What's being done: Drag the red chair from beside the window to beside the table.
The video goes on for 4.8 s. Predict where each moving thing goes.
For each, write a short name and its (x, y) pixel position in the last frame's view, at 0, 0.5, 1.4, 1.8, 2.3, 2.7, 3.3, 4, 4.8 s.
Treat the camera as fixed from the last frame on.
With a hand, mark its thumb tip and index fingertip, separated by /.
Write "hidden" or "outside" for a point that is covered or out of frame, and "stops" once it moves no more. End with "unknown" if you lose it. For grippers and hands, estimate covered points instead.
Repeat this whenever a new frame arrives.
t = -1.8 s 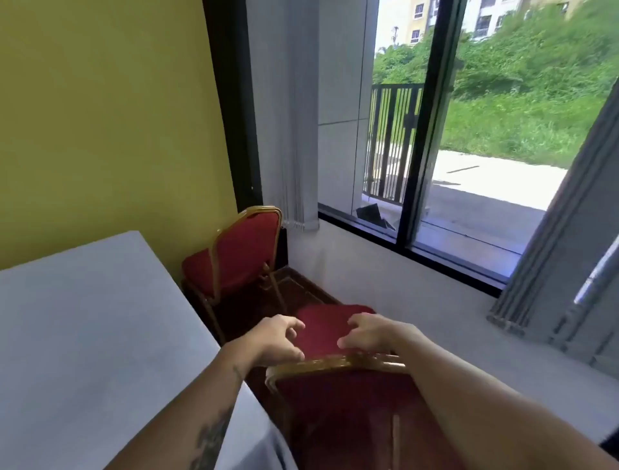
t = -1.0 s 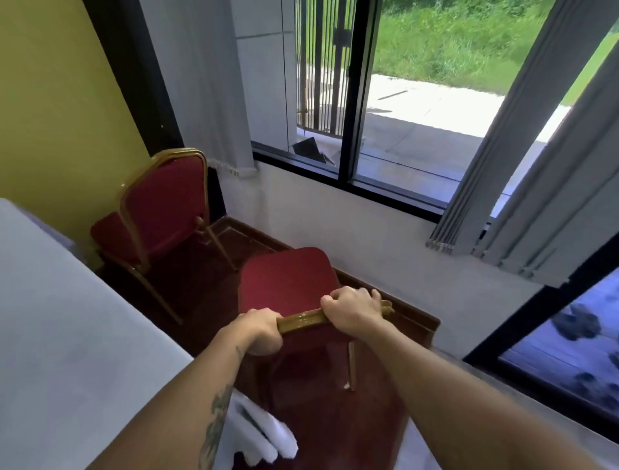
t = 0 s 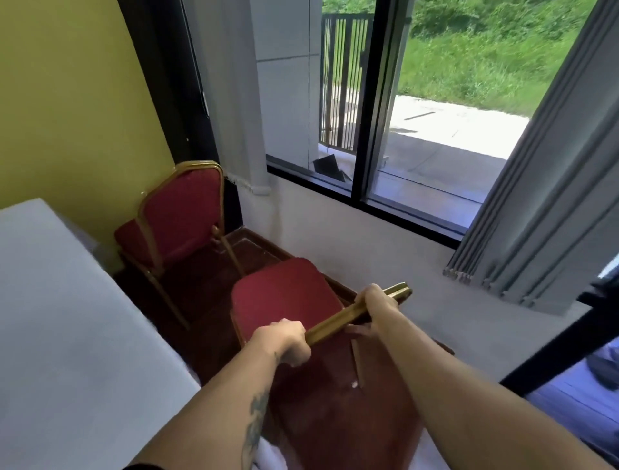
red chair with gold frame: (295, 308) (316, 277) (303, 277) (304, 273) (276, 292) (261, 280) (243, 269) (210, 283) (188, 226)
left hand: (294, 356)/(299, 354) (333, 309)/(330, 307) (347, 294)/(339, 294) (351, 278)/(345, 280) (329, 274)/(314, 279) (306, 257)/(291, 263) (282, 242)/(268, 248) (253, 252)/(240, 260) (203, 195)/(187, 195)
right hand: (355, 306)/(358, 303) (350, 259)/(361, 261) (349, 250)/(360, 235) (330, 239)/(331, 223) (303, 237)/(293, 225) (273, 230)/(262, 219) (248, 218)/(234, 212) (218, 227)/(203, 219) (203, 192)/(193, 183)

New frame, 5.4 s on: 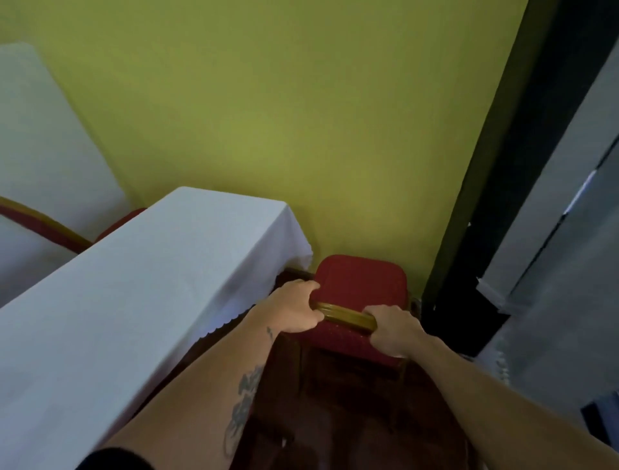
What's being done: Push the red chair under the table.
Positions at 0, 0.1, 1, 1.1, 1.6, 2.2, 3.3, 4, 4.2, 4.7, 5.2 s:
red chair with gold frame: (353, 302) (354, 309) (350, 319) (352, 321) (342, 333) (324, 325) (296, 322) (290, 321) (284, 315) (272, 304) (266, 304)
left hand: (321, 315)/(318, 282) (325, 331)/(325, 303) (355, 370)/(363, 347) (322, 374)/(334, 350) (319, 401)/(322, 402) (333, 390)/(336, 380) (359, 350)/(349, 341) (353, 343)/(350, 323) (341, 337)/(338, 308) (311, 323)/(310, 297) (308, 316)/(301, 314)
right hand: (374, 337)/(359, 326) (374, 336)/(357, 324) (432, 368)/(434, 334) (427, 365)/(459, 335) (375, 358)/(415, 365) (381, 341)/(402, 333) (368, 290)/(373, 289) (358, 280)/(363, 280) (347, 276)/(352, 276) (320, 267)/(323, 267) (317, 254)/(326, 259)

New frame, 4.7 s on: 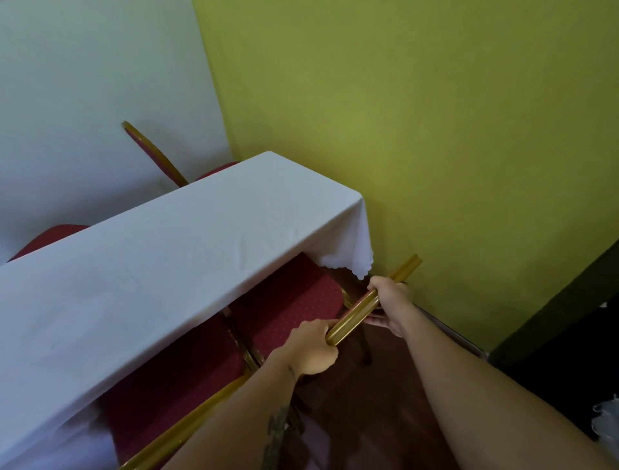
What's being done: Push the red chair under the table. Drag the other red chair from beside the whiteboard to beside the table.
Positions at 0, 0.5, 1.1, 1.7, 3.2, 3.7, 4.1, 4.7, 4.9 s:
red chair with gold frame: (305, 305) (299, 303) (261, 300) stops
red chair with gold frame and white legs: (48, 238) (48, 238) (48, 238) (48, 238) outside outside outside outside outside
left hand: (333, 350)/(344, 318) (332, 340)/(327, 332) (52, 413)/(82, 397) outside outside outside outside outside outside
right hand: (367, 289)/(371, 289) (368, 274)/(378, 281) (191, 354)/(222, 347) outside outside outside outside outside outside

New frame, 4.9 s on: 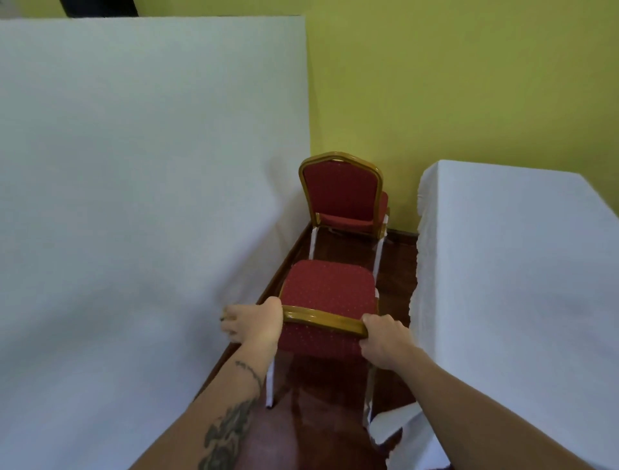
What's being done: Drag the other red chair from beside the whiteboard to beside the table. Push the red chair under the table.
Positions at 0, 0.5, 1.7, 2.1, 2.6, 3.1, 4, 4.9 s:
red chair with gold frame and white legs: (324, 305) (333, 310) (346, 301) (346, 300) (356, 294) (366, 276) (383, 267) (383, 267)
left hand: (278, 306)/(240, 312) (310, 305)/(276, 312) (288, 245)/(284, 238) (301, 231)/(296, 217) (328, 214)/(323, 206) (355, 210)/(353, 201) (331, 159)/(337, 157) (335, 161)/(345, 157)
right hand: (361, 339)/(360, 332) (364, 340)/(365, 335) (267, 292)/(297, 275) (278, 278)/(309, 265) (298, 261)/(331, 246) (327, 257)/(358, 244) (342, 183)/(360, 171) (341, 171)/(358, 166)

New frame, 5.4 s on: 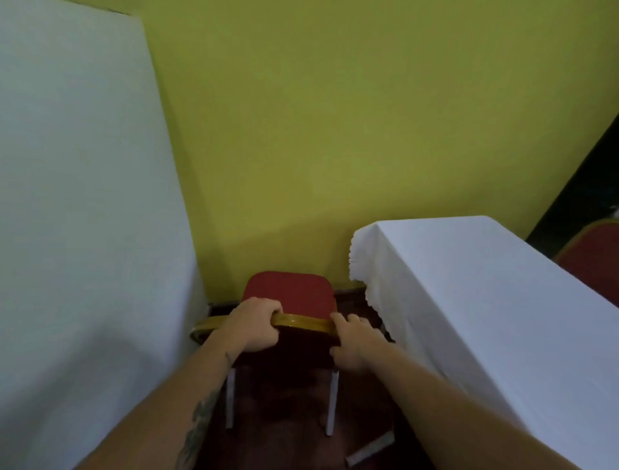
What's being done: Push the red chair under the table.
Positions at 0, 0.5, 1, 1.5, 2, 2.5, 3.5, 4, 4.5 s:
red chair with gold frame and white legs: (287, 315) (297, 328) (323, 330) (316, 316) (327, 312) (333, 315) (368, 294) (373, 316) (381, 321)
left hand: (272, 332)/(280, 328) (290, 321)/(237, 342) (273, 319)/(221, 318) (252, 290)/(234, 287) (278, 270)/(268, 261) (282, 270)/(272, 261) (363, 261)/(349, 252) (376, 283)/(373, 291) (380, 298)/(380, 303)
right hand: (331, 349)/(335, 311) (339, 386)/(334, 338) (317, 382)/(321, 352) (260, 336)/(280, 319) (268, 317)/(288, 296) (273, 318)/(295, 290) (361, 307)/(358, 288) (377, 361)/(385, 354) (398, 370)/(404, 369)

